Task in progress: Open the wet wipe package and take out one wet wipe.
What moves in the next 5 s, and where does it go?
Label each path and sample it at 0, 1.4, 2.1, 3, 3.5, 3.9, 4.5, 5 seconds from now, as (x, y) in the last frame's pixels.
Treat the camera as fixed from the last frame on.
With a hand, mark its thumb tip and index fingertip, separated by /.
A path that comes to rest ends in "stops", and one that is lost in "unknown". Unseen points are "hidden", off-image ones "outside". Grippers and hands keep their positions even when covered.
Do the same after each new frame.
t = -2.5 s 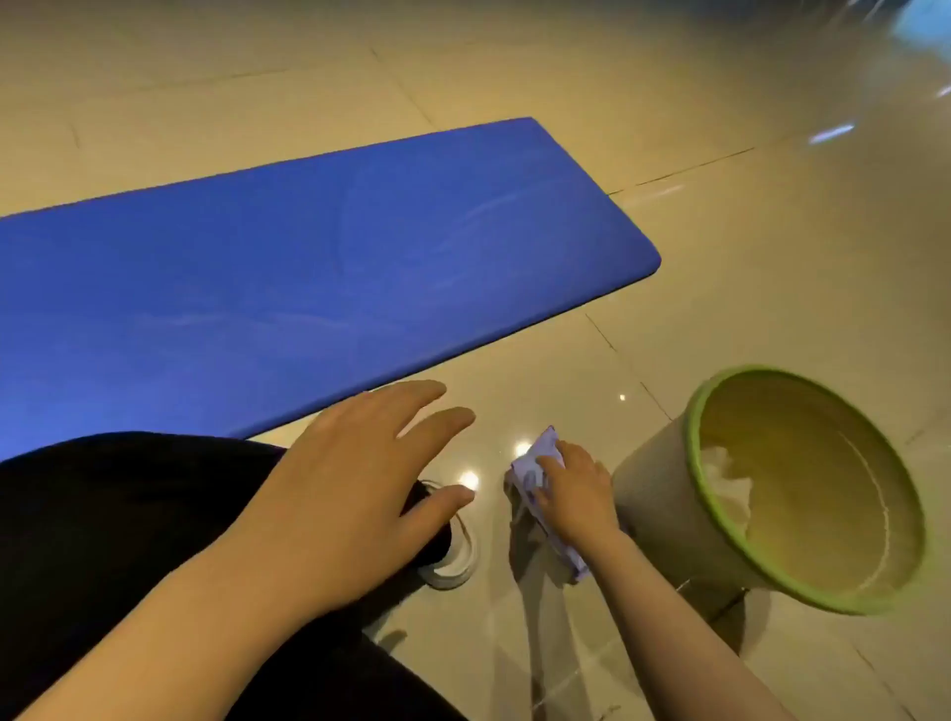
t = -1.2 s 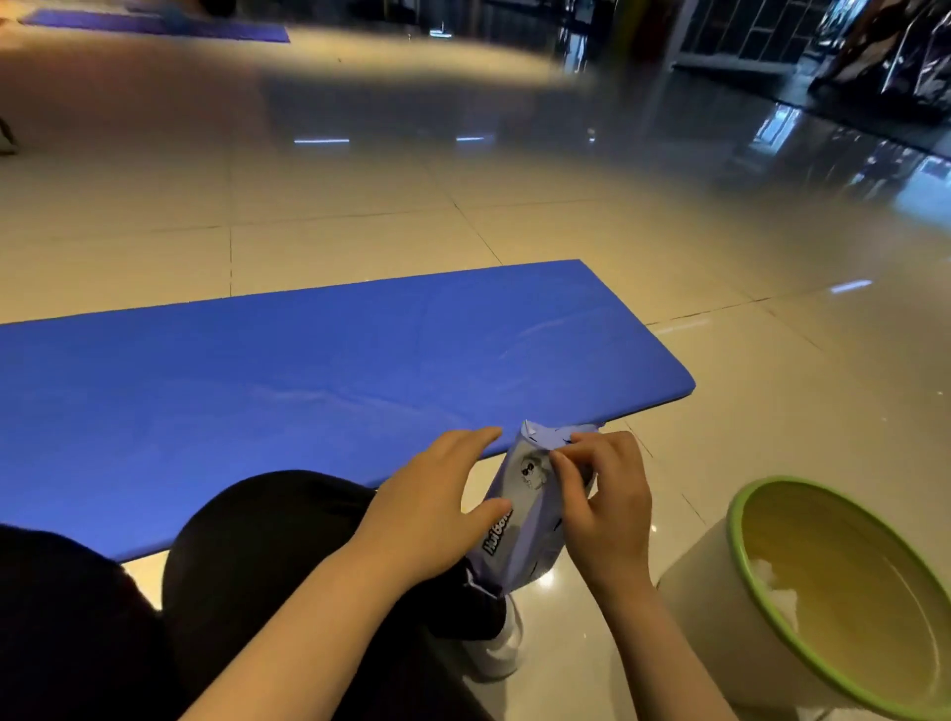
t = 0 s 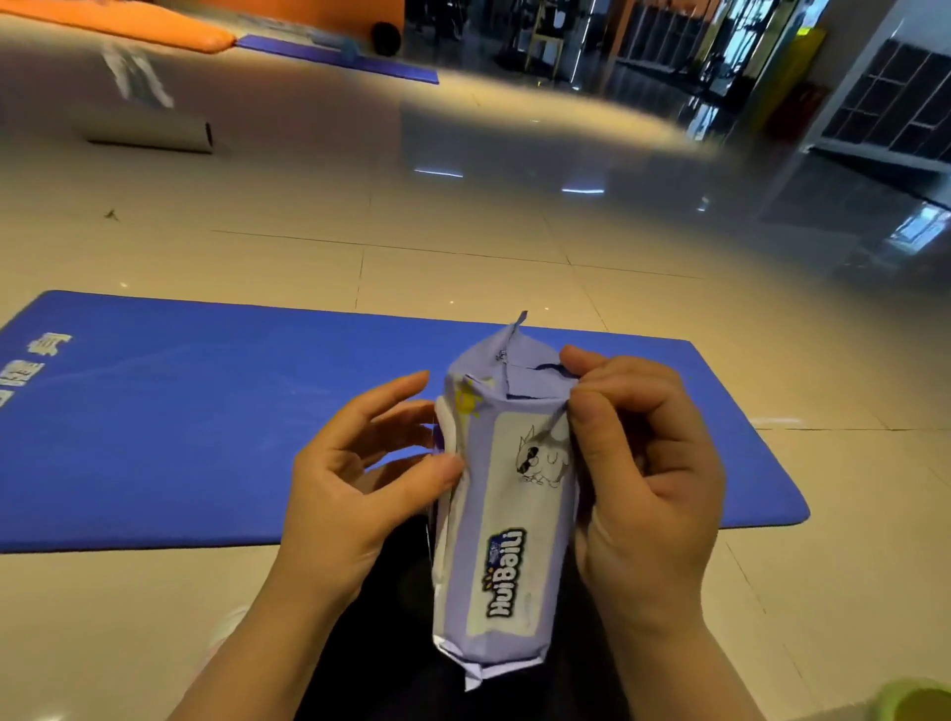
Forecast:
purple and white wet wipe package: (502, 505) (510, 579) (522, 547) (517, 552) (516, 568) stops
left hand: (479, 488)/(437, 377) (496, 561)/(501, 512) (501, 549)/(509, 487) (548, 568)/(499, 515) (513, 484)/(493, 442) (525, 543)/(528, 515) (557, 536)/(550, 537) (536, 524)/(531, 525)
right hand: (583, 388)/(583, 399) (559, 548)/(571, 523) (589, 546)/(587, 515) (573, 588)/(582, 496) (556, 591)/(577, 488) (547, 583)/(561, 504) stops

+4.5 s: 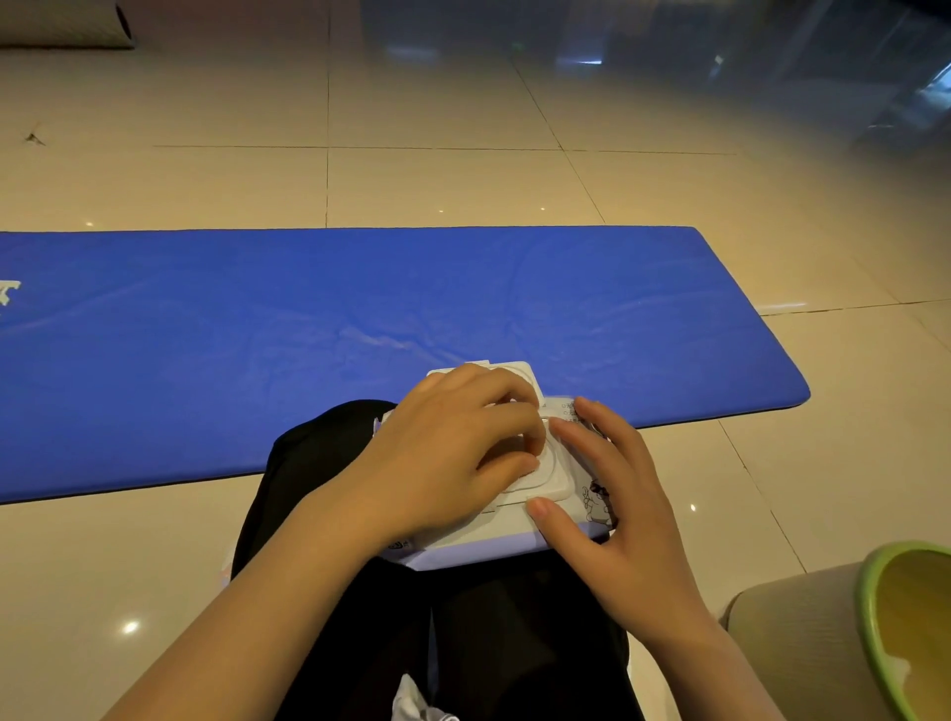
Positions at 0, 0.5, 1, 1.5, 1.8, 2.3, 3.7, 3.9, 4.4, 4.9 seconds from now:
purple and white wet wipe package: (502, 488) (495, 484) (494, 480) (476, 481) (471, 480) (470, 482) (500, 487) (495, 492) (501, 492) (513, 488)
white wet wipe: hidden hidden hidden hidden hidden hidden (567, 389) (670, 398) (595, 464) (593, 470)
left hand: (539, 451)/(534, 451) (515, 441)/(511, 441) (539, 445)/(534, 446) (411, 438)/(423, 444) (407, 436)/(426, 432) (407, 446)/(427, 436) (415, 426)/(434, 418) (416, 427)/(439, 423) (488, 470)/(481, 436) (514, 510)/(524, 496)
right hand: (530, 502)/(551, 413) (525, 498)/(550, 411) (528, 494)/(550, 406) (522, 498)/(528, 413) (490, 480)/(484, 473) (512, 454)/(508, 464) (638, 322)/(617, 330) (777, 300)/(783, 293) (532, 453)/(544, 435) (534, 466)/(540, 448)

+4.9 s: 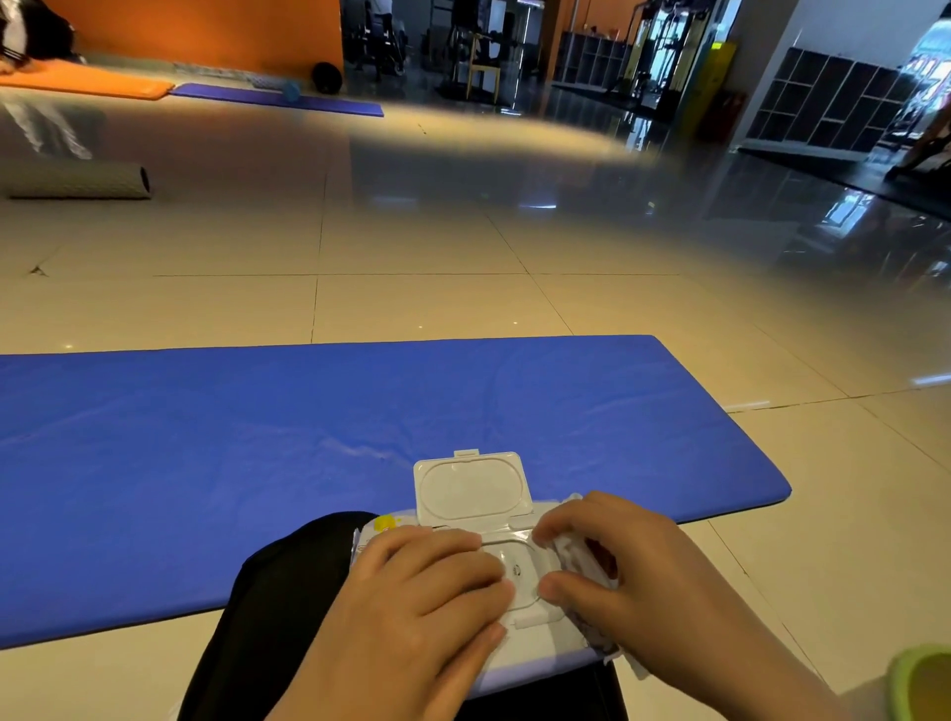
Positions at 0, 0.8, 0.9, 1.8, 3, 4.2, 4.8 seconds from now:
purple and white wet wipe package: (505, 595) (494, 601) (492, 606) (496, 632) (509, 595) (696, 658) (698, 707)
white wet wipe: (585, 568) (589, 575) (586, 574) (545, 503) (440, 496) (665, 554) (721, 602)
left hand: (508, 621)/(517, 605) (477, 587)/(475, 547) (500, 577)/(479, 467) (546, 548)/(507, 388) (463, 605)/(443, 498) (657, 541)/(656, 543) (722, 566)/(714, 576)
right hand: (526, 569)/(530, 546) (537, 564)/(519, 527) (537, 567)/(522, 528) (585, 475)/(593, 425) (557, 610)/(544, 520) outside/(724, 682) (720, 705)/(715, 684)

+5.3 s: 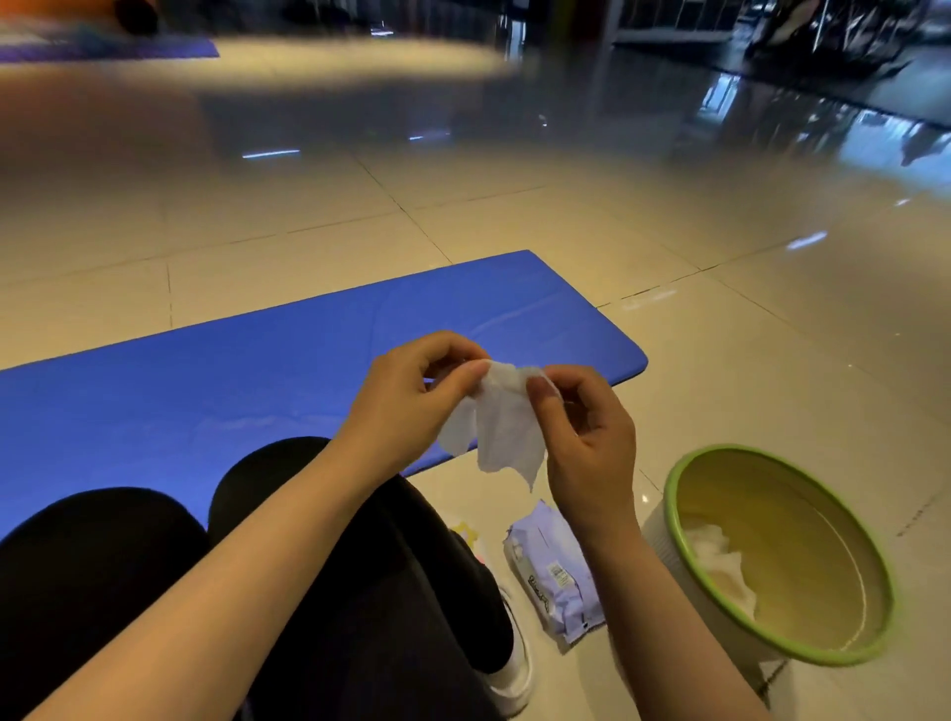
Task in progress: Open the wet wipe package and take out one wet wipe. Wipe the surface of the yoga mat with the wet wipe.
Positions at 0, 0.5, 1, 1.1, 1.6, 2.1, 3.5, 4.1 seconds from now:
white wet wipe: (501, 421) (370, 370) (286, 295) (292, 295) (318, 336) (426, 398) (405, 406) (404, 368)
blue yoga mat: (223, 398) (223, 398) (223, 398) (223, 398) (223, 398) (223, 398) (223, 398) (201, 310)
left hand: (482, 360)/(492, 369) (304, 315)/(304, 315) (237, 269)/(235, 280) (256, 272)/(248, 276) (267, 329)/(264, 335) (326, 477)/(318, 459) (339, 520)/(343, 472) (308, 419)/(303, 428)
right hand: (531, 376)/(530, 382) (329, 134)/(357, 190) (295, 177)/(340, 221) (301, 186)/(341, 225) (319, 278)/(344, 308) (398, 372)/(419, 378) (425, 440)/(411, 420) (425, 404)/(410, 386)

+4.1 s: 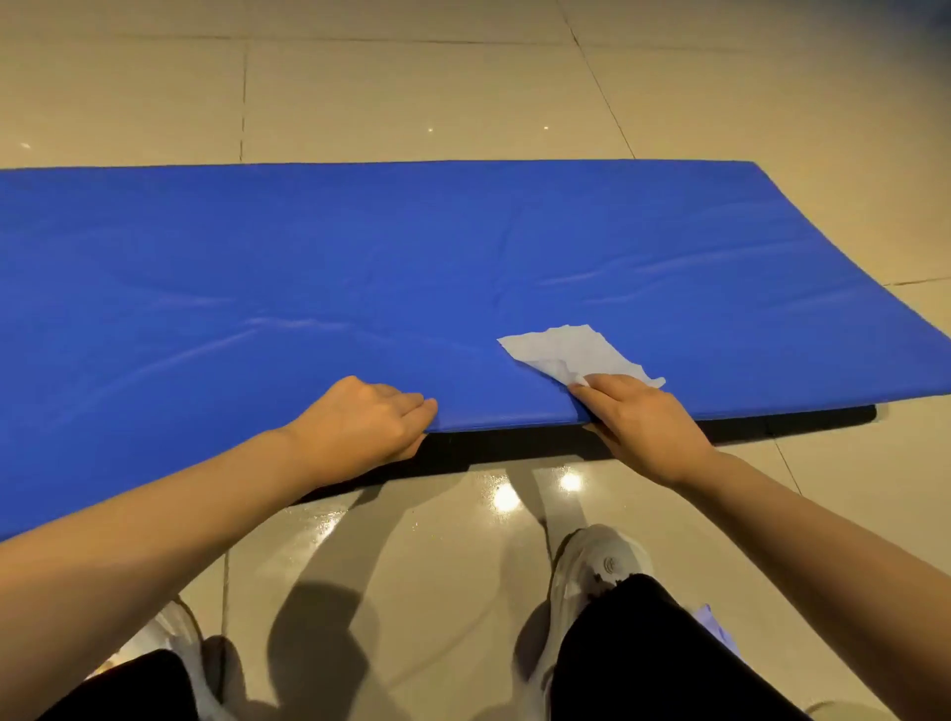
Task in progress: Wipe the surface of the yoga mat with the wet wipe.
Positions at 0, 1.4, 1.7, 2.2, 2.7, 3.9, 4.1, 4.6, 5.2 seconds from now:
white wet wipe: (572, 357) outside outside outside hidden (341, 317) (496, 344) (506, 355) (499, 298)
blue yoga mat: (238, 312) outside outside outside outside outside outside outside (215, 307)
left hand: (415, 421)/(401, 420) outside outside outside outside (223, 404)/(262, 340) (305, 424)/(329, 372) (358, 485)/(376, 451) (366, 544)/(395, 457)
right hand: (592, 430)/(575, 390) outside outside (364, 483)/(350, 352) (240, 192)/(246, 136) (501, 250)/(457, 201) (620, 272)/(569, 232) (522, 426)/(495, 390) (558, 339)/(574, 306)

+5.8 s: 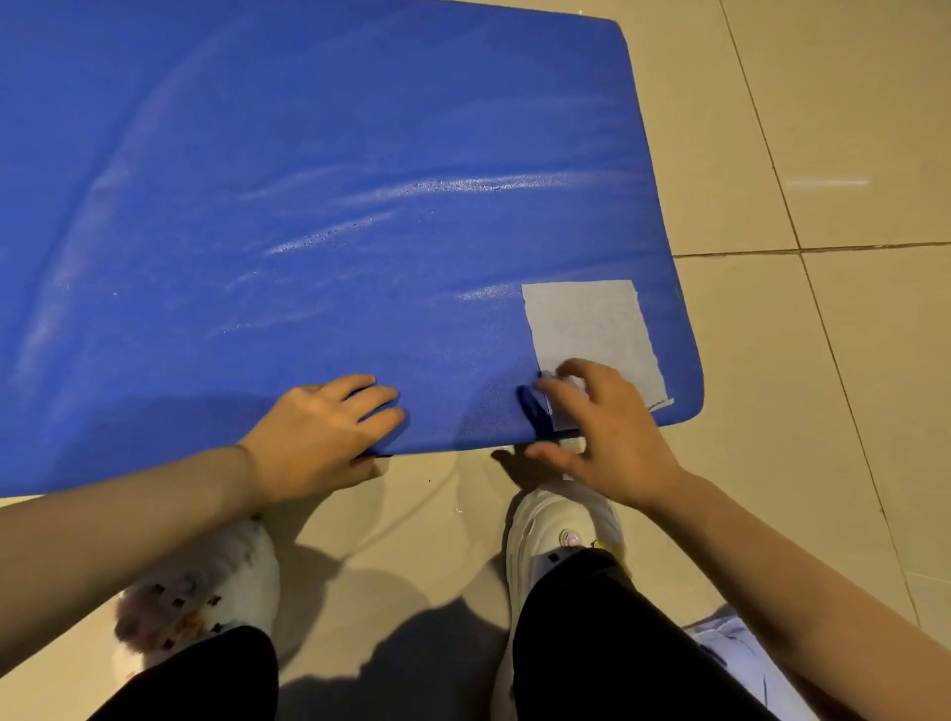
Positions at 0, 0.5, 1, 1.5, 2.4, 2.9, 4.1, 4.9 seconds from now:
white wet wipe: (591, 345) (591, 345) (573, 386) (574, 392) (501, 384) (543, 308) (574, 335) (557, 344)
blue yoga mat: (193, 223) (161, 241) (189, 233) (196, 220) stops
left hand: (378, 458)/(394, 418) (333, 514)/(379, 472) (395, 454)/(415, 431) (471, 420)/(508, 364) (475, 313)/(468, 340) (514, 375)/(519, 366) (395, 428)/(398, 298) (396, 428)/(397, 298)
right hand: (527, 446)/(539, 385) (534, 469)/(505, 428) (627, 467)/(611, 436) (590, 409)/(599, 415) (542, 352)/(546, 368) (586, 354)/(575, 360) (537, 347)/(559, 315) (489, 384)/(499, 339)

